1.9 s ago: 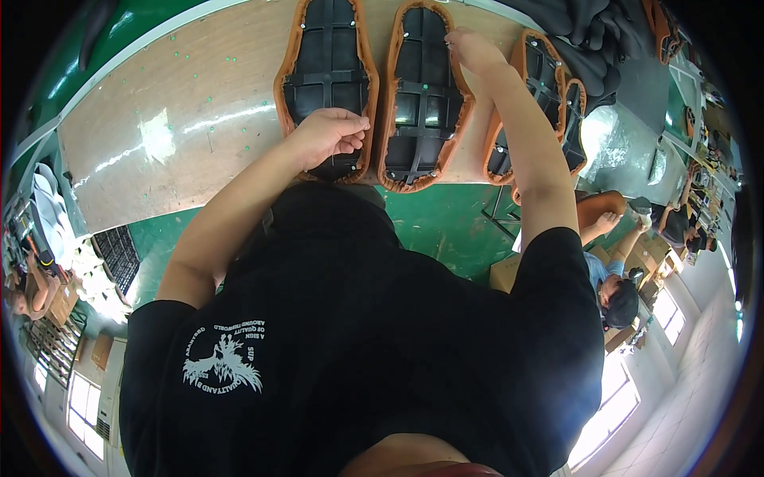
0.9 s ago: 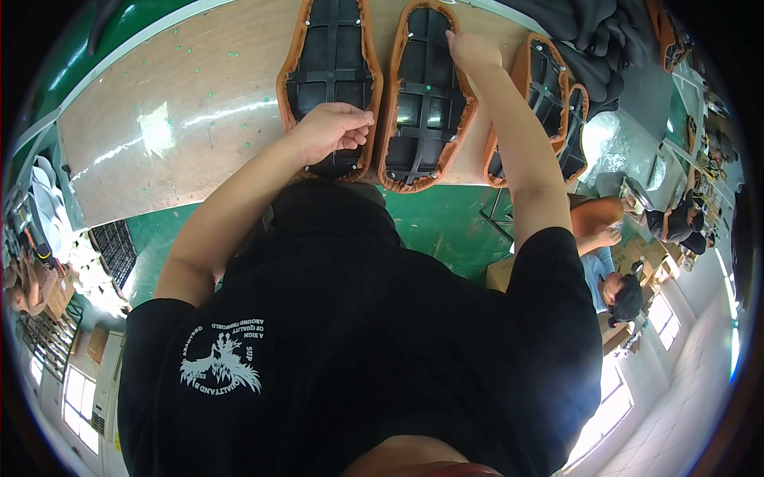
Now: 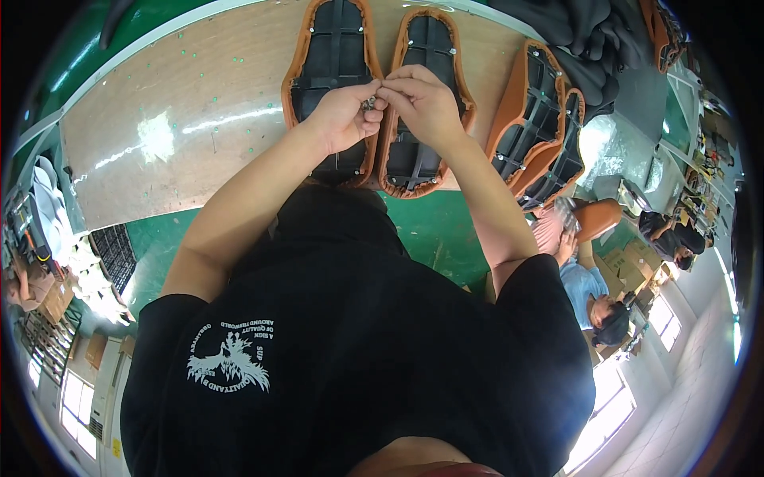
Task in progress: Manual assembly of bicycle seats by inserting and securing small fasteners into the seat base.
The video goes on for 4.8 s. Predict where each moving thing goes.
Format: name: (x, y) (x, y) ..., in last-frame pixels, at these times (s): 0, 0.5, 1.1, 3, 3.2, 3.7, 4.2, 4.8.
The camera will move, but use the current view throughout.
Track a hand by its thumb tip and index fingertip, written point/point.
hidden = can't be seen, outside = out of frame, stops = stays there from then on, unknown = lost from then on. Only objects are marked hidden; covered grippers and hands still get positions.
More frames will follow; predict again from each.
handful of small metal fasteners: (369, 104) hidden hidden (356, 169) (387, 197) (385, 207) hidden hidden
left hand: (376, 84)/(382, 93) (368, 137)/(376, 141) (367, 135)/(376, 137) (364, 156)/(372, 161) (399, 177)/(405, 181) (404, 192)/(406, 196) (380, 189)/(384, 188) (381, 193)/(384, 194)
right hand: (386, 91)/(385, 83) (417, 44)/(412, 38) (406, 39)/(416, 42) (375, 143)/(378, 139) (409, 189)/(409, 181) (419, 195)/(422, 189) (430, 187)/(434, 184) (435, 180)/(436, 178)

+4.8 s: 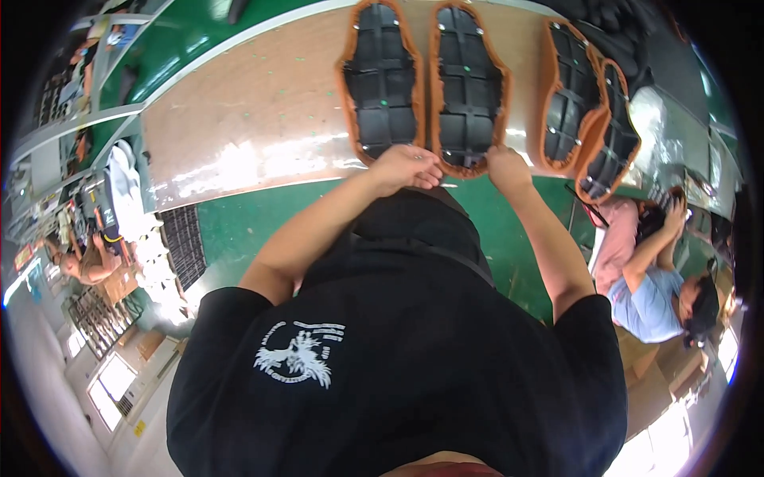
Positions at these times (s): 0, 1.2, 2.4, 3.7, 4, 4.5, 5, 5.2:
handful of small metal fasteners: hidden (430, 173) hidden hidden hidden (399, 178) hidden hidden
left hand: (431, 159)/(436, 164) (439, 160)/(437, 171) (412, 164)/(414, 173) (398, 164)/(403, 169) (403, 163)/(412, 165) (405, 162)/(407, 171) (393, 159)/(401, 170) (398, 161)/(404, 171)
right hand: (491, 158)/(493, 158) (447, 157)/(447, 154) (452, 167)/(452, 159) (441, 152)/(450, 147) (455, 168)/(458, 157) (406, 175)/(409, 167) (455, 175)/(457, 164) (422, 176)/(424, 166)

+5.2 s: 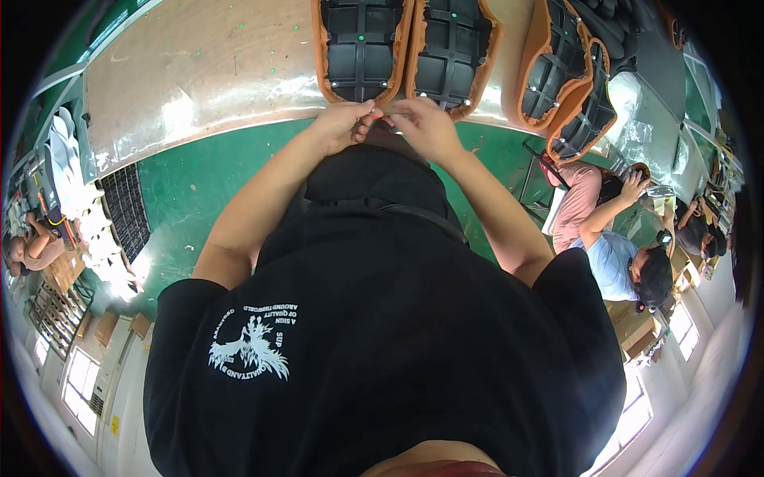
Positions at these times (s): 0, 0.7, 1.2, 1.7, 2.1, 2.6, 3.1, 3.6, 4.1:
handful of small metal fasteners: hidden hidden hidden (324, 110) (330, 117) (316, 112) (302, 121) (298, 110) (292, 98)
left hand: (371, 102)/(377, 113) (349, 114)/(357, 115) (326, 98)/(337, 101) (331, 95)/(341, 101) (334, 97)/(344, 102) (315, 94)/(328, 97) (303, 106)/(313, 104) (299, 92)/(310, 99) (294, 77)/(303, 87)
right hand: (398, 119)/(400, 109) (391, 96)/(391, 89) (387, 89)/(403, 92) (363, 105)/(366, 98) (332, 117)/(335, 111) (338, 98)/(340, 92) (340, 93)/(337, 90) (340, 95)/(343, 89) (333, 108)/(343, 93)

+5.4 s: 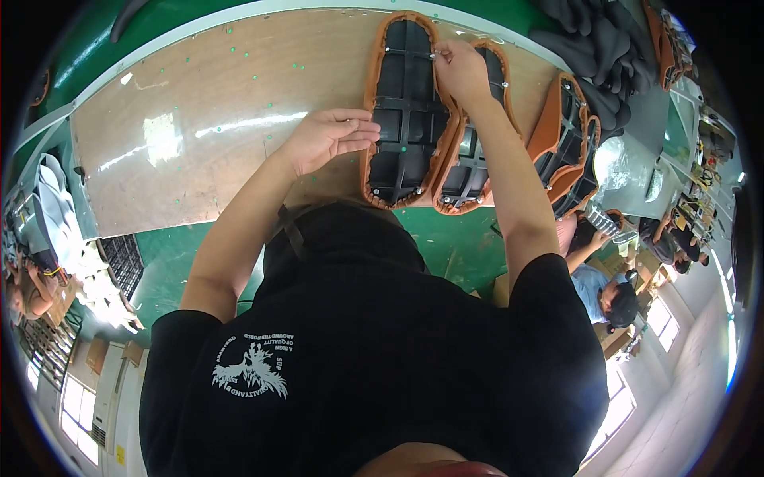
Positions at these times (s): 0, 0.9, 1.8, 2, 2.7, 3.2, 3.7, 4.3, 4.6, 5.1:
left hand: (353, 119)/(368, 119) (352, 87)/(363, 85) (356, 82)/(366, 95) (366, 85)/(373, 102) (373, 93)/(363, 102) (369, 109)/(346, 108) (376, 126)/(344, 127) (370, 128)/(338, 130) (378, 134)/(343, 138) (370, 133)/(347, 133)
right hand: (436, 53)/(434, 46) (438, 63)/(434, 58) (442, 71)/(441, 68) (416, 85)/(416, 72) (397, 55)/(393, 51) (389, 57)/(386, 54) (385, 55)/(381, 54) (380, 67)/(379, 61) (436, 75)/(438, 73) (501, 154)/(526, 143)

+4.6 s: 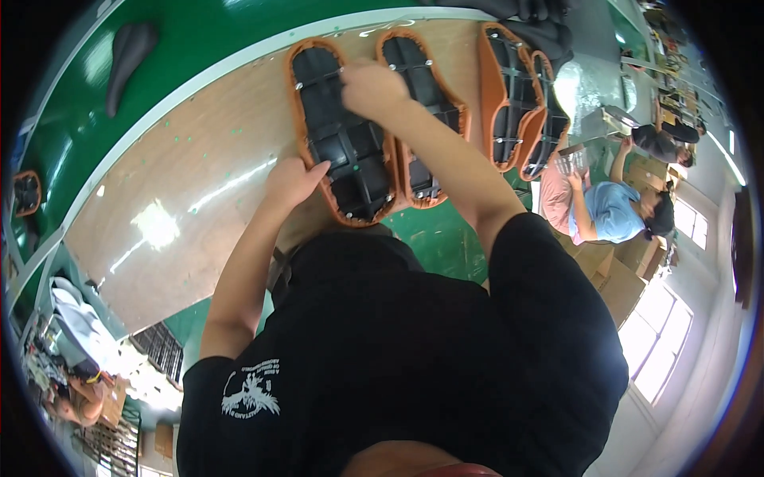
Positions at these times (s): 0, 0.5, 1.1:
brown seat with black base: (427, 110) (414, 117) (438, 139)
left hand: (323, 165)/(296, 180) (316, 166)/(299, 173) (311, 155)/(293, 169)
right hand: (349, 88)/(351, 84) (449, 130)/(469, 108) (426, 231)/(428, 222)

